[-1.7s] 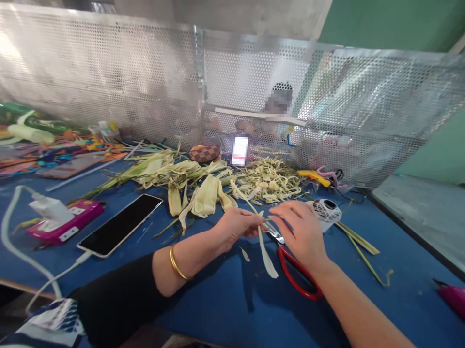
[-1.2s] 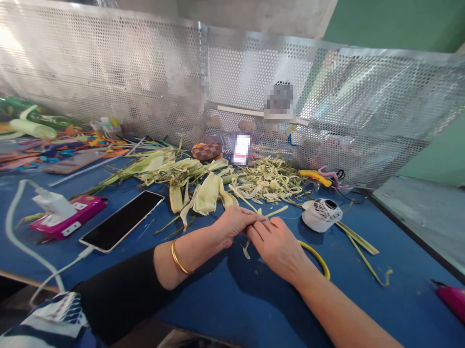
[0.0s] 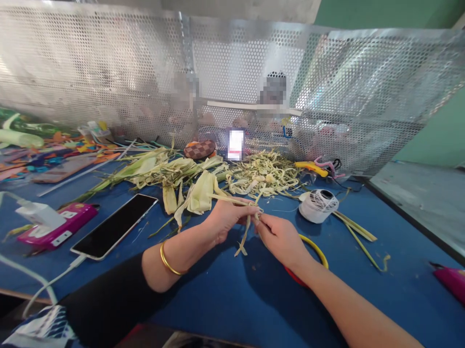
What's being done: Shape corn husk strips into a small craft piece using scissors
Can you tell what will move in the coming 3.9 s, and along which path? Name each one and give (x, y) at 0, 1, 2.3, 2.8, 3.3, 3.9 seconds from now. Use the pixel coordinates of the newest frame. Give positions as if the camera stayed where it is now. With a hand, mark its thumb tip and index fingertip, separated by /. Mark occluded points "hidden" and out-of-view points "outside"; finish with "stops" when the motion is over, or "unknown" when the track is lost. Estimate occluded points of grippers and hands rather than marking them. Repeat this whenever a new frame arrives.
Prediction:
woven corn husk strip piece: (255, 211) (268, 240) (260, 217) (257, 217) (255, 215) (258, 213)
left hand: (260, 211)/(258, 209) (276, 250)/(274, 251) (262, 217)/(261, 217) (268, 219)/(265, 215) (262, 209)/(261, 210) (264, 212)/(260, 209)
right hand: (254, 222)/(258, 235) (259, 217)/(266, 224) (261, 226)/(254, 225) (257, 231)/(255, 236) (262, 224)/(257, 224) (258, 229)/(263, 242)

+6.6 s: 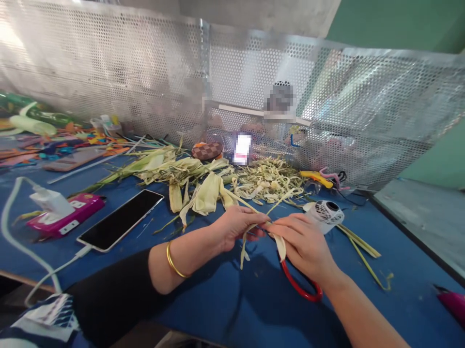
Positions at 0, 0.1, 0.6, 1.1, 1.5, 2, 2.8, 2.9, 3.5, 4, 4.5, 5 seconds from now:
woven corn husk strip piece: (267, 222) (267, 224) (260, 212) (264, 220) (263, 214) (266, 218) (266, 221) (267, 221) (275, 219) (275, 225) (274, 227) (275, 234)
left hand: (273, 217)/(268, 224) (271, 218)/(267, 225) (265, 209)/(265, 215) (270, 220)/(265, 215) (270, 216)/(268, 212) (270, 222)/(268, 221) (267, 221)/(268, 222) (268, 222)/(269, 222) (269, 223)/(274, 217) (273, 219)/(274, 225) (281, 224)/(276, 227) (288, 232)/(278, 240)
right hand: (278, 233)/(266, 232) (278, 236)/(264, 234) (280, 228)/(268, 219) (269, 239)/(256, 240) (275, 222)/(274, 218) (277, 221)/(282, 235) (266, 225)/(265, 231) (266, 224)/(265, 230) (277, 216)/(276, 224) (278, 220)/(280, 228) (276, 223)/(278, 224) (276, 225)/(278, 227)

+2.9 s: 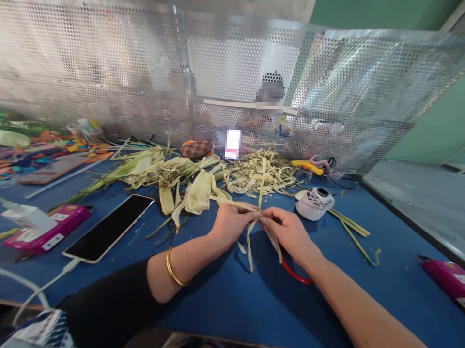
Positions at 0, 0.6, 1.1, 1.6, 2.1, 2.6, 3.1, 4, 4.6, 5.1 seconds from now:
woven corn husk strip piece: (260, 214) (267, 212) (268, 217) (266, 219) (268, 227) (269, 234) (270, 229) (264, 213) (258, 212) (274, 242)
left hand: (261, 215)/(262, 215) (262, 216)/(267, 209) (265, 211)/(267, 218) (273, 216)/(269, 219) (280, 223)/(271, 232) (278, 230)/(270, 236) (275, 219)/(273, 235) (262, 208)/(265, 220) (262, 211)/(261, 217) (278, 250)/(273, 260)
right hand: (259, 217)/(259, 222) (269, 208)/(269, 216) (270, 212)/(273, 220) (268, 215)/(270, 216) (269, 217)/(270, 219) (268, 217)/(271, 215) (272, 212)/(274, 215) (291, 199)/(286, 208) (263, 230)/(271, 246) (272, 211)/(275, 221)

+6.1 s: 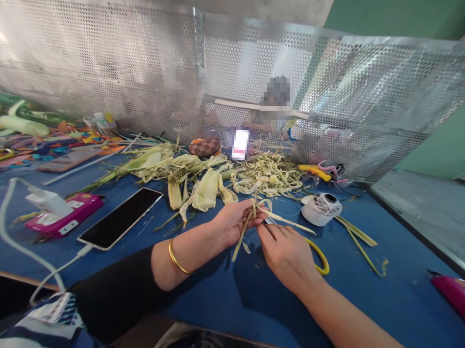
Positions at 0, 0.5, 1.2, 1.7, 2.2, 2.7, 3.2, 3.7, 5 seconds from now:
woven corn husk strip piece: (257, 209) (264, 215) (270, 217) (265, 213) (269, 214) (276, 217) (265, 213) (269, 216) (270, 218)
left hand: (254, 204)/(262, 208) (270, 217)/(265, 225) (269, 213)/(273, 220) (267, 204)/(262, 210) (274, 216)/(269, 218) (279, 222)/(274, 226) (265, 213)/(258, 209) (266, 218)/(261, 213) (268, 221)/(263, 216)
right hand: (264, 233)/(258, 231) (252, 241)/(247, 240) (272, 212)/(274, 220) (269, 220)/(267, 220) (277, 218)/(272, 219) (277, 214)/(279, 222) (277, 214)/(275, 213) (284, 210)/(278, 215) (274, 221)/(274, 229)

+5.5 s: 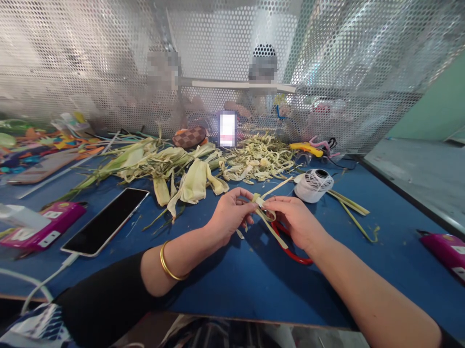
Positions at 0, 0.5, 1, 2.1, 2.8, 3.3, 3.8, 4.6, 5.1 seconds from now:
woven corn husk strip piece: (260, 204) (260, 204) (262, 211) (265, 206) (249, 198) (249, 192) (247, 194) (252, 196) (256, 202)
left hand: (258, 205)/(253, 201) (259, 209)/(250, 200) (262, 219)/(260, 198) (272, 214)/(264, 221) (257, 198)/(257, 206) (256, 192)/(254, 200) (255, 192)/(252, 196) (258, 187)/(251, 201) (266, 204)/(254, 213)
right hand: (261, 205)/(265, 211) (258, 204)/(268, 203) (262, 203)/(264, 209) (284, 179)/(283, 180) (271, 204)/(262, 199) (248, 210)/(241, 206) (247, 231)/(236, 226) (261, 184)/(258, 197) (263, 184)/(265, 189)

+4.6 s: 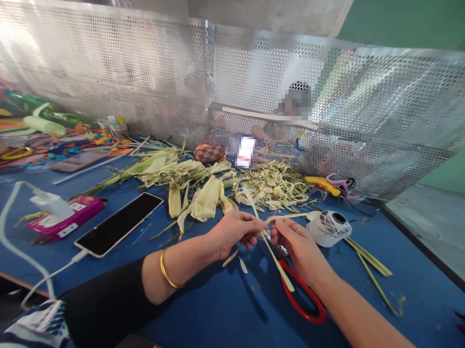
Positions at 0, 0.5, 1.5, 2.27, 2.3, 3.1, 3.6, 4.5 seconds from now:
woven corn husk strip piece: (264, 228) (268, 235) (270, 243) (268, 242) (268, 242) (262, 232) (262, 225) (268, 234)
left hand: (272, 221)/(263, 233) (278, 241)/(264, 247) (281, 241)/(277, 257) (284, 241)/(268, 250) (283, 239)/(269, 249) (271, 232)/(267, 231) (267, 223)/(262, 228) (281, 240)/(269, 246)
right hand: (276, 218)/(270, 230) (277, 217)/(277, 222) (276, 224)/(273, 233) (275, 226)/(277, 236) (276, 225)/(276, 234) (262, 257)/(256, 259) (270, 233)/(271, 246) (271, 227)/(275, 238)

